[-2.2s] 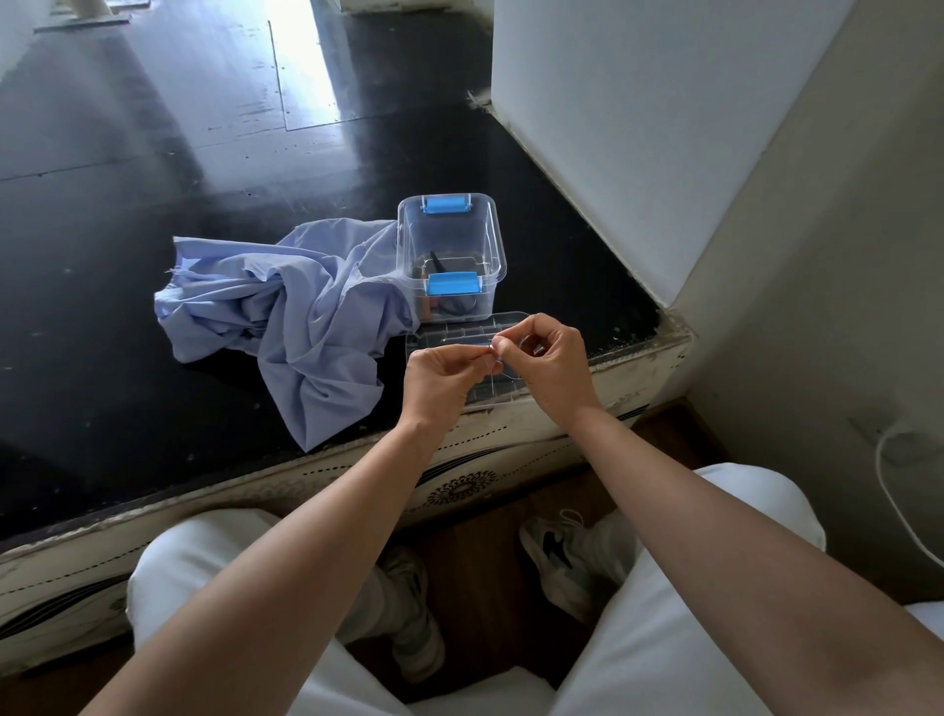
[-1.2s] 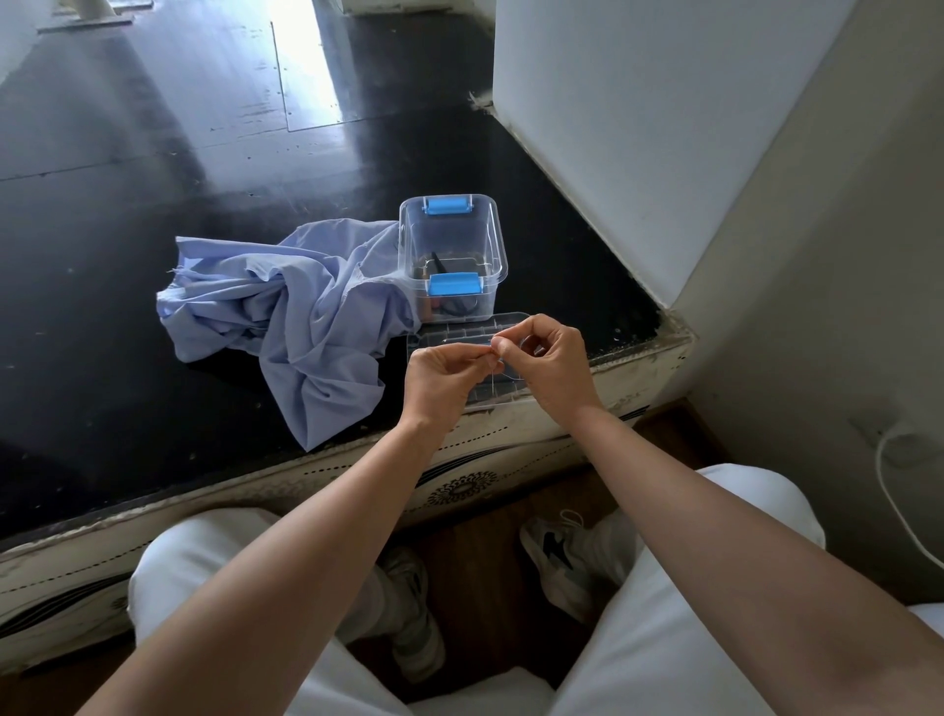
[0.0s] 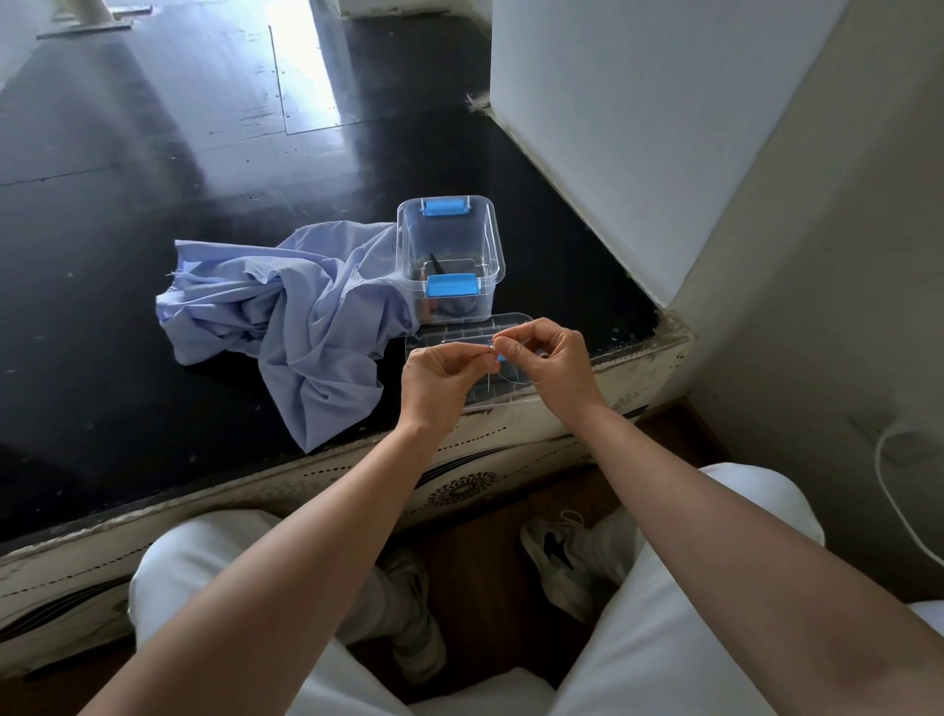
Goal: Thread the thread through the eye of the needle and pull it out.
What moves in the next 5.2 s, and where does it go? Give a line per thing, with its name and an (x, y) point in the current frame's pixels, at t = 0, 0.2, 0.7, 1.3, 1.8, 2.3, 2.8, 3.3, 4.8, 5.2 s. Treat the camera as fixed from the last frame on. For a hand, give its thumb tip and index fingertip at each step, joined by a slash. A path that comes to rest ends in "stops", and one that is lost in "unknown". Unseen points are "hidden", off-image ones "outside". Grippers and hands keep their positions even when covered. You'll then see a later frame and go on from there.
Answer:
sewing needle: hidden hidden hidden hidden hidden (493, 338) (490, 334) (537, 279) (530, 265) (525, 261)
white thread: hidden hidden hidden (495, 367) (485, 345) (477, 335) (471, 331) (466, 329) (471, 318) (460, 325)
left hand: (495, 361)/(494, 352) (496, 359)/(496, 351) (496, 360)/(498, 353) (493, 346)/(487, 341) (465, 331)/(464, 333) (444, 322)/(448, 318) (444, 327)/(450, 325) (414, 330)/(422, 329) (432, 322)/(440, 325) (390, 345)/(373, 330)
right hand: (498, 342)/(497, 343) (496, 342)/(496, 343) (493, 342)/(495, 343) (494, 345)/(492, 349) (495, 354)/(494, 358) (507, 345)/(500, 338) (508, 336)/(495, 331) (522, 296)/(508, 300) (516, 288)/(504, 291) (512, 284)/(500, 286)

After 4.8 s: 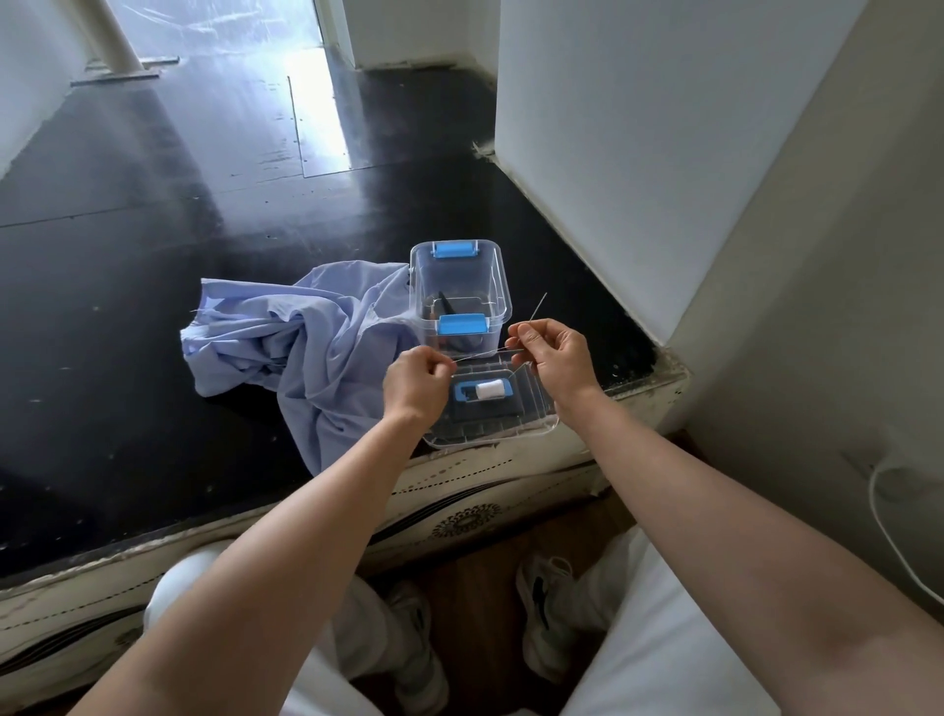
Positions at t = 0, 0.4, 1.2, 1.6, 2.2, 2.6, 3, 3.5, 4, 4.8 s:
sewing needle: (537, 309) (532, 305) (564, 304) (561, 294) (509, 296) (520, 300) (530, 304) (485, 325) (442, 344) hidden
white thread: (481, 356) (471, 363) (476, 354) (455, 351) (471, 362) (507, 367) (477, 374) (482, 413) (462, 352) (432, 371)
white thread spool: (490, 390) (490, 390) (509, 399) (502, 396) (486, 390) stops
left hand: (444, 359)/(452, 362) (404, 380)/(387, 366) (414, 371)/(436, 381) (379, 373)/(403, 390) (444, 368)/(449, 351) (501, 376)/(513, 392) (453, 391)/(463, 415) (489, 333)/(494, 334) (428, 314)/(445, 317) (357, 379)/(392, 396)
right hand: (524, 330)/(512, 331) (520, 325)/(508, 327) (549, 321)/(535, 323) (544, 310)/(532, 311) (501, 323)/(492, 321) (513, 325)/(501, 325) (518, 326)/(506, 326) (479, 345)/(470, 349) (470, 353)/(467, 355) (495, 344)/(485, 350)

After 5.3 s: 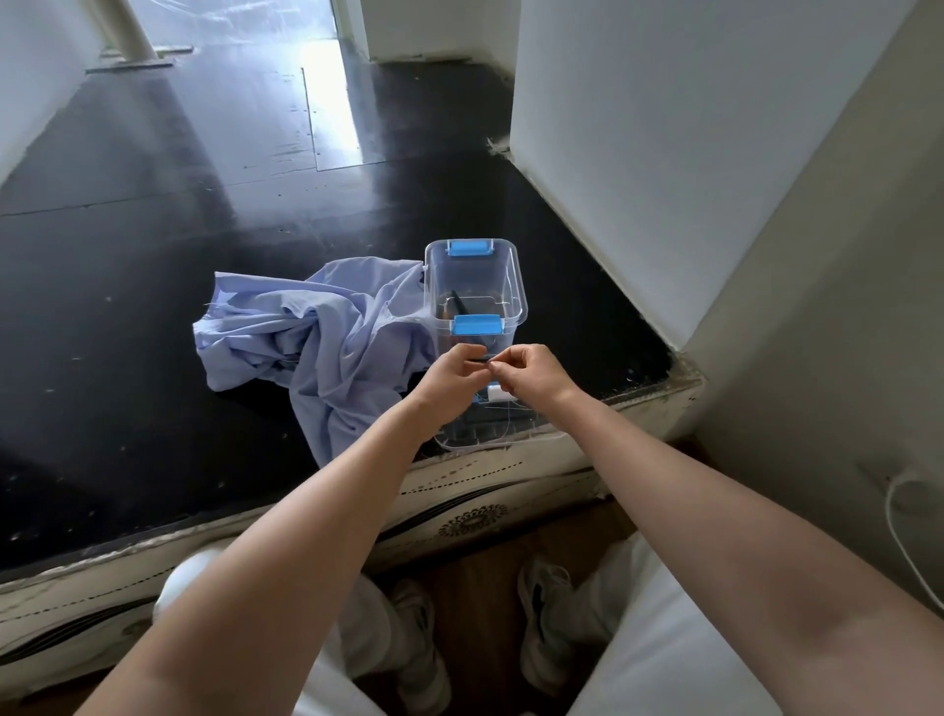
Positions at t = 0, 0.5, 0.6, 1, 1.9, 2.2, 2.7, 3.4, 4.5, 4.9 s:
white thread: (488, 363) (471, 356) (465, 353) (461, 372) (466, 357) (462, 383) (487, 370) (458, 399) (484, 369) (478, 393)
left hand: (493, 369)/(486, 351) (419, 346)/(439, 349) (400, 339)/(421, 343) (376, 344)/(385, 338) (397, 347)/(417, 354) (404, 348)/(400, 343) (478, 363)/(479, 377) (402, 351)/(400, 331) (469, 362)/(466, 366) (463, 394)/(465, 394)
right hand: (487, 362)/(485, 366) (504, 359)/(505, 362) (510, 358)/(511, 362) (512, 354)/(510, 355) (517, 348)/(517, 350) (505, 354)/(505, 358) (491, 368)/(491, 369) (489, 367)/(490, 369) (499, 371)/(497, 373) (492, 390)/(494, 390)

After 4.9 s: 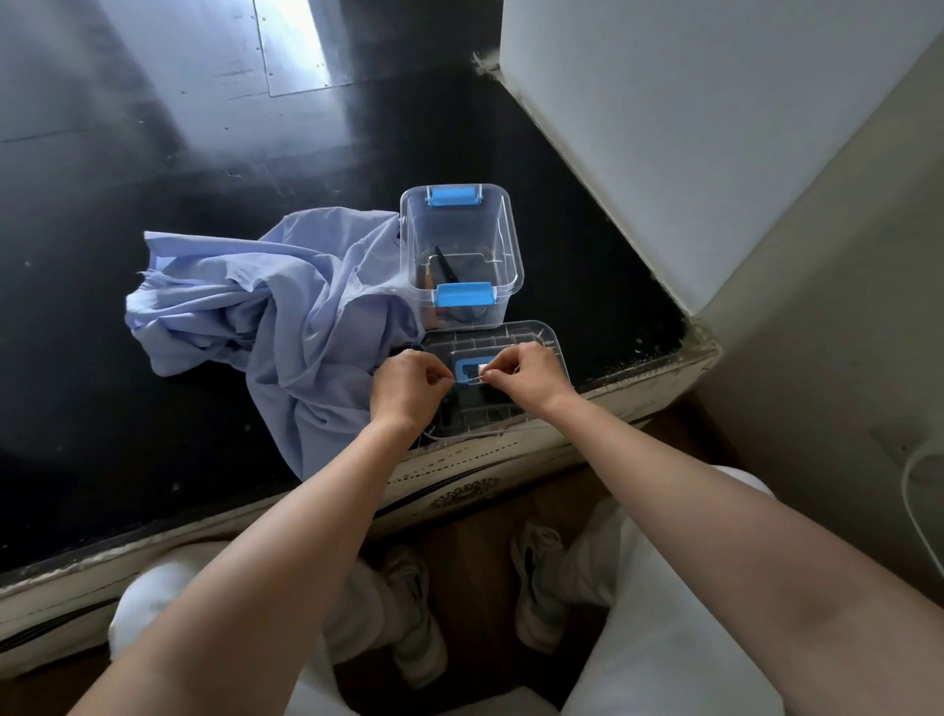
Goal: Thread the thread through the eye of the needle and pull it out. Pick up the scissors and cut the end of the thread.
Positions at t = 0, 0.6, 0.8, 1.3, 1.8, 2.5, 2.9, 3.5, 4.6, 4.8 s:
white thread: (466, 381) (454, 399) stops
clear plastic box with blue latches: (460, 257) (460, 257) (460, 257) (460, 257) (480, 233) (528, 250) (500, 247) (573, 250) (618, 276) (618, 276)
black scissors: (453, 279) (453, 279) (453, 279) (453, 279) (453, 279) (497, 276) (535, 246) (711, 261) (543, 325) (513, 338)
left hand: (449, 376)/(451, 375) (426, 375)/(429, 362) (429, 354)/(430, 348) (420, 283)/(390, 265) (435, 296)/(426, 287) (470, 323)/(459, 321) (458, 309)/(450, 309) (552, 307)/(543, 305) (521, 288)/(531, 304) (503, 294)/(512, 308)
right hand: (482, 371)/(485, 369) (506, 344)/(502, 343) (497, 334)/(493, 338) (492, 321)/(487, 265) (511, 288)/(506, 291) (497, 318)/(509, 330) (549, 219)/(538, 284) (768, 252)/(726, 267) (585, 317)/(550, 331) (529, 351)/(509, 369)

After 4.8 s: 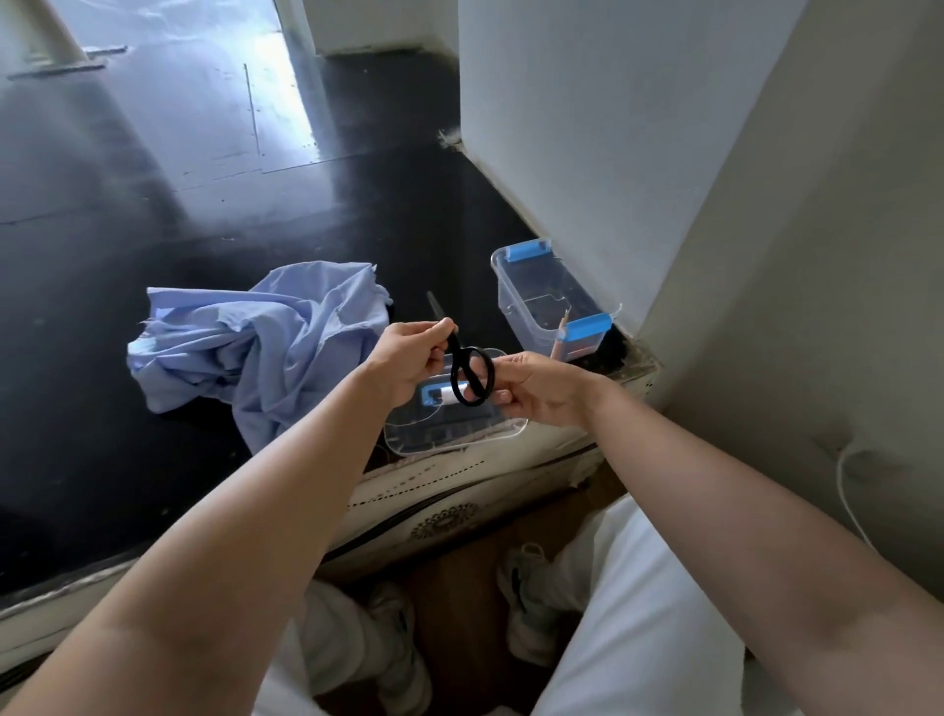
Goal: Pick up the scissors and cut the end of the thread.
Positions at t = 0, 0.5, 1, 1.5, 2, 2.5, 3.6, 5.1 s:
white thread: (415, 418) (415, 418) (430, 400) (446, 382) (427, 378) (428, 380) (443, 384) (453, 377)
black scissors: (460, 357) (484, 362) (510, 348) (498, 345) (462, 362) (473, 347) (497, 342) (482, 416)
left hand: (451, 322)/(459, 332) (459, 336)/(466, 354) (443, 403)/(434, 399) (438, 381)/(434, 381) (415, 383)/(415, 386) (411, 389)/(410, 391) (433, 382)/(434, 391) (452, 380)/(460, 382)
right hand: (469, 365)/(457, 383) (489, 370)/(481, 389) (496, 345)/(498, 379) (479, 377)/(478, 370) (436, 384)/(439, 371) (447, 380)/(451, 367) (463, 359)/(472, 376) (478, 396)/(481, 452)

